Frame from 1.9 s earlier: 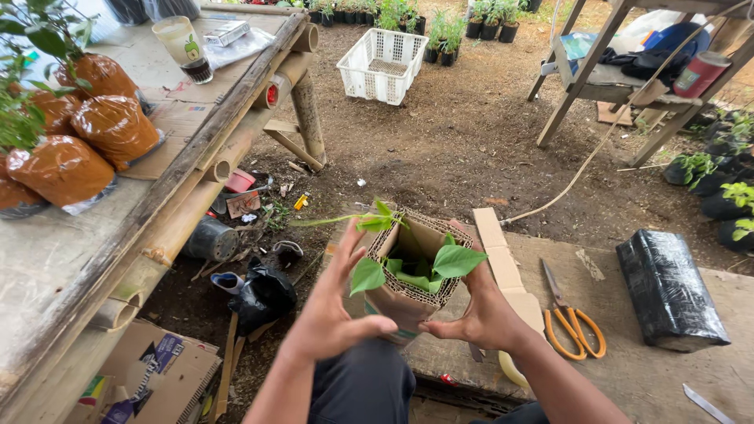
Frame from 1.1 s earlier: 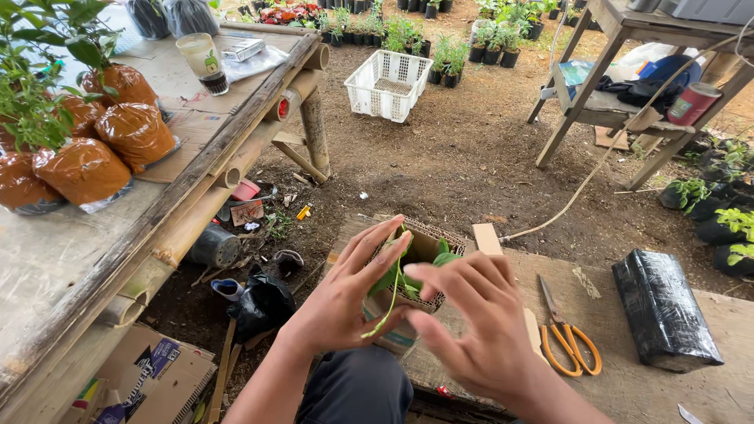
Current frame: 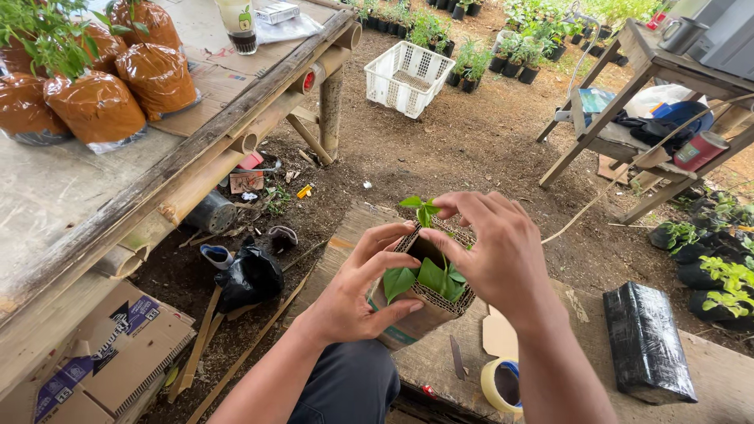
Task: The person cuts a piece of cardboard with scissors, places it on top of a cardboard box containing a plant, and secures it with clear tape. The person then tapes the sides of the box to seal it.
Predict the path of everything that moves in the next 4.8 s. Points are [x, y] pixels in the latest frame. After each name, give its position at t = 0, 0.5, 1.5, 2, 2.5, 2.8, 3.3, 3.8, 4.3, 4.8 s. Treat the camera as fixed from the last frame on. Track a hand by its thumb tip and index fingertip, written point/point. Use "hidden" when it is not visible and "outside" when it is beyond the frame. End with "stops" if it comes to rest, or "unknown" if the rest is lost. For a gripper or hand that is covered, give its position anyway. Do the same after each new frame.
tall cardboard box: [422, 294] [423, 296] [415, 289] [410, 287] [409, 286] [406, 285] stops
green leafy plant: [426, 269] [430, 272] [434, 272] [434, 261] [427, 262] [418, 255] [417, 251] [418, 259] [420, 260] [416, 253]
left hand: [417, 307]/[418, 265] [421, 307]/[420, 244] [410, 301]/[414, 254] [413, 308]/[423, 244] [414, 301]/[424, 233] [403, 292]/[418, 221] [402, 251]/[404, 233] [409, 307]/[407, 264] [403, 297]/[391, 262] [402, 291]/[384, 235]
right hand: [424, 234]/[440, 206] [426, 253]/[448, 235] [490, 297]/[463, 256] [445, 247]/[449, 225] [435, 250]/[422, 201] [446, 252]/[453, 214] [425, 266]/[431, 253] [413, 321]/[426, 284] [448, 269]/[432, 251] [432, 233]/[411, 225]

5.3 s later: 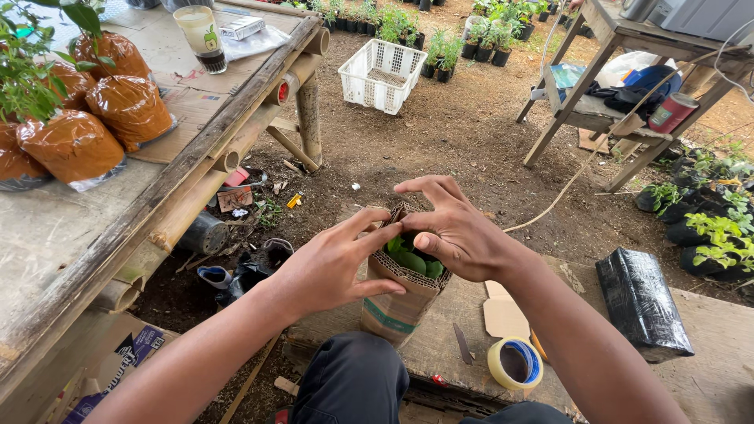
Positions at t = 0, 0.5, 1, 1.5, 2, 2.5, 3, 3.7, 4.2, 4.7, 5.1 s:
tall cardboard box: [402, 283] [401, 284] [406, 284] [408, 288] [397, 271] [410, 270] [400, 272] [453, 324] [440, 311] [418, 279] [414, 273]
green leafy plant: [412, 256] [410, 253] [417, 262] [416, 264] [393, 238] [390, 253] [398, 266] hidden hidden hidden hidden
square cardboard lid with cut corners: [505, 318] [505, 318] [505, 318] [505, 318] [505, 318] [505, 319] [504, 261] [459, 318] [445, 301] [420, 260] [415, 262]
left hand: [401, 294]/[395, 227] [398, 291]/[388, 238] [404, 304]/[386, 257] [413, 313]/[403, 263] [384, 277]/[381, 199] [397, 316]/[365, 204] [418, 317]/[352, 226] [443, 391]/[428, 257] [434, 350]/[433, 276] [418, 306]/[402, 238] [416, 317]/[399, 243]
right hand: [419, 245]/[400, 234] [431, 253]/[417, 239] [449, 262]/[441, 257] [423, 296]/[457, 285] [511, 223]/[495, 197] [486, 301]/[520, 268] [478, 268]/[516, 228] [475, 378]/[456, 280] [461, 358]/[467, 254] [441, 304]/[433, 251] [426, 318]/[427, 251]

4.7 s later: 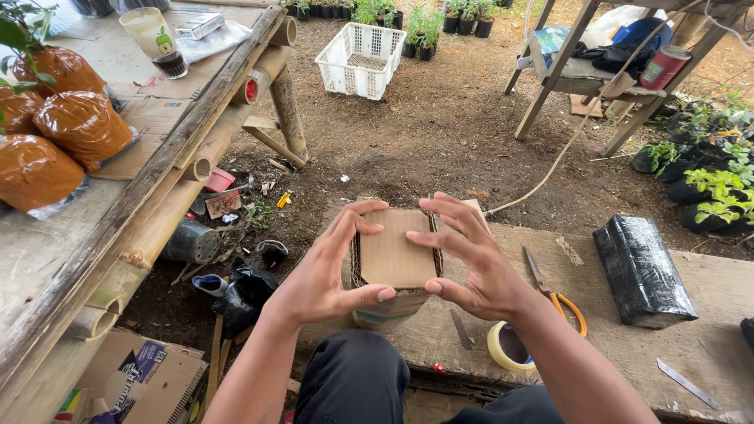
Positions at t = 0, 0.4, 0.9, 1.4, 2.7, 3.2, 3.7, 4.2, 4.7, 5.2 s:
tall cardboard box: [395, 269] [390, 263] [384, 279] [398, 279] [387, 265] [381, 247] stops
square cardboard lid with cut corners: [396, 249] [391, 251] [385, 271] [397, 270] [382, 236] [380, 226] stops
roll of clear tape: [512, 346] [512, 346] [512, 346] [512, 346] [512, 346] [512, 346] [512, 346] [510, 339] [490, 334] [471, 369]
left hand: [396, 296]/[376, 229] [395, 307]/[372, 234] [378, 326]/[374, 250] [390, 327]/[381, 207] [357, 273]/[386, 197] [360, 413]/[401, 289] outside [452, 390]/[457, 363] [446, 361]/[432, 346] [432, 351]/[449, 342]
right hand: [421, 291]/[409, 238] [408, 307]/[402, 239] [403, 329]/[402, 261] [413, 337]/[416, 262] [474, 233]/[464, 203] [532, 218]/[514, 217] [543, 208]/[520, 216] [501, 374]/[512, 354] [530, 340]/[495, 315] [502, 373]/[485, 363]

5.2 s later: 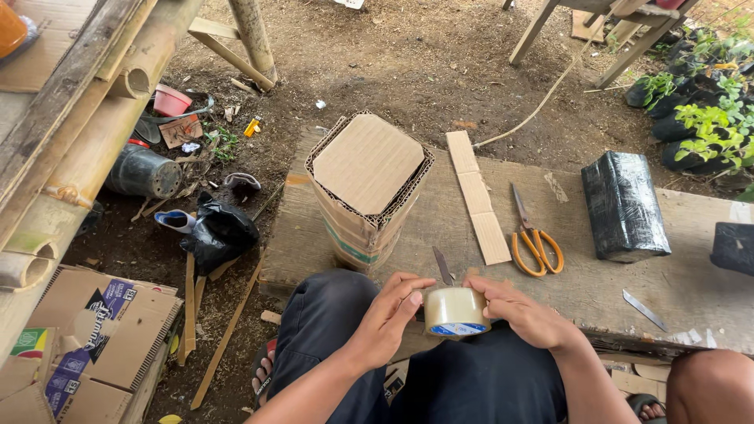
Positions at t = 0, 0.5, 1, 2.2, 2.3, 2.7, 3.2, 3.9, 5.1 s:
roll of clear tape: [456, 311] [456, 313] [456, 315] [447, 306] [445, 308] [454, 328] [456, 330] stops
left hand: [417, 294]/[434, 284] [422, 302]/[432, 294] [428, 312]/[435, 299] [427, 325]/[414, 261] [426, 325]/[410, 263] [436, 340]/[436, 277] [437, 338]/[436, 280] [437, 339]/[439, 282] [438, 340]/[440, 286]
right hand: [485, 313]/[468, 302] [481, 329]/[467, 318] [473, 331]/[459, 315] [470, 331]/[456, 284] [467, 333]/[455, 279] [462, 358]/[454, 303] [458, 346]/[456, 304] [457, 347]/[456, 307] [458, 346]/[456, 311]

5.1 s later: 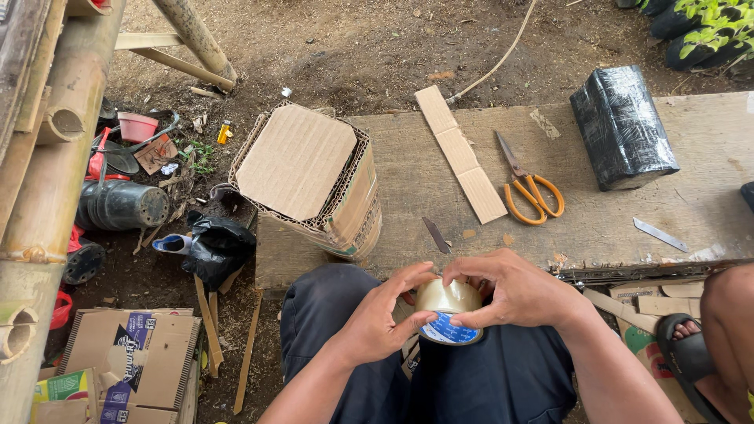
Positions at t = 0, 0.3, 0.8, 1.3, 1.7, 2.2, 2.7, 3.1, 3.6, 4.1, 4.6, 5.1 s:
roll of clear tape: [449, 312] [447, 310] [447, 309] [450, 281] [453, 265] [453, 260] [453, 260] [453, 259] [454, 259] [453, 260] [460, 243] [453, 264]
left hand: [436, 320]/[428, 263] [435, 317]/[426, 262] [434, 318]/[427, 262] [428, 309]/[420, 259] [423, 282]/[424, 268] [421, 276]/[419, 268] [424, 276]/[420, 269] [422, 274]/[419, 268] [423, 283]/[417, 268] [425, 282]/[428, 271] [417, 289]/[418, 286] [431, 278]/[426, 256]
right hand: [453, 324]/[448, 286] [451, 323]/[443, 278] [453, 323]/[444, 279] [462, 312]/[454, 271] [452, 311]/[465, 278] [454, 306]/[466, 283] [454, 302]/[465, 279] [457, 304]/[469, 286] [456, 305]/[472, 279] [455, 301]/[469, 283] [449, 284]/[477, 264] [446, 304]/[467, 273]

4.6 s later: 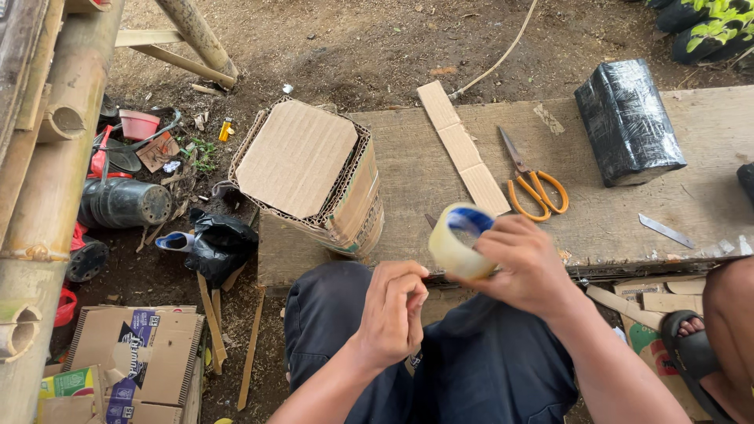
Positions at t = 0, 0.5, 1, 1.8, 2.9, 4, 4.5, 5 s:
roll of clear tape: [463, 240] [455, 261] [456, 258] [457, 252] [461, 273] hidden hidden [473, 253]
left hand: [419, 286]/[421, 283] [433, 275]/[428, 253] [427, 274]/[424, 270] [445, 265]/[443, 260] [466, 295]/[435, 257] [476, 256]/[477, 242] [471, 257]/[470, 247] [316, 258]/[313, 250]
right hand: [452, 282]/[480, 261] [448, 301]/[470, 270] [446, 295]/[472, 267] [454, 279]/[466, 242] [466, 271]/[462, 269] unknown

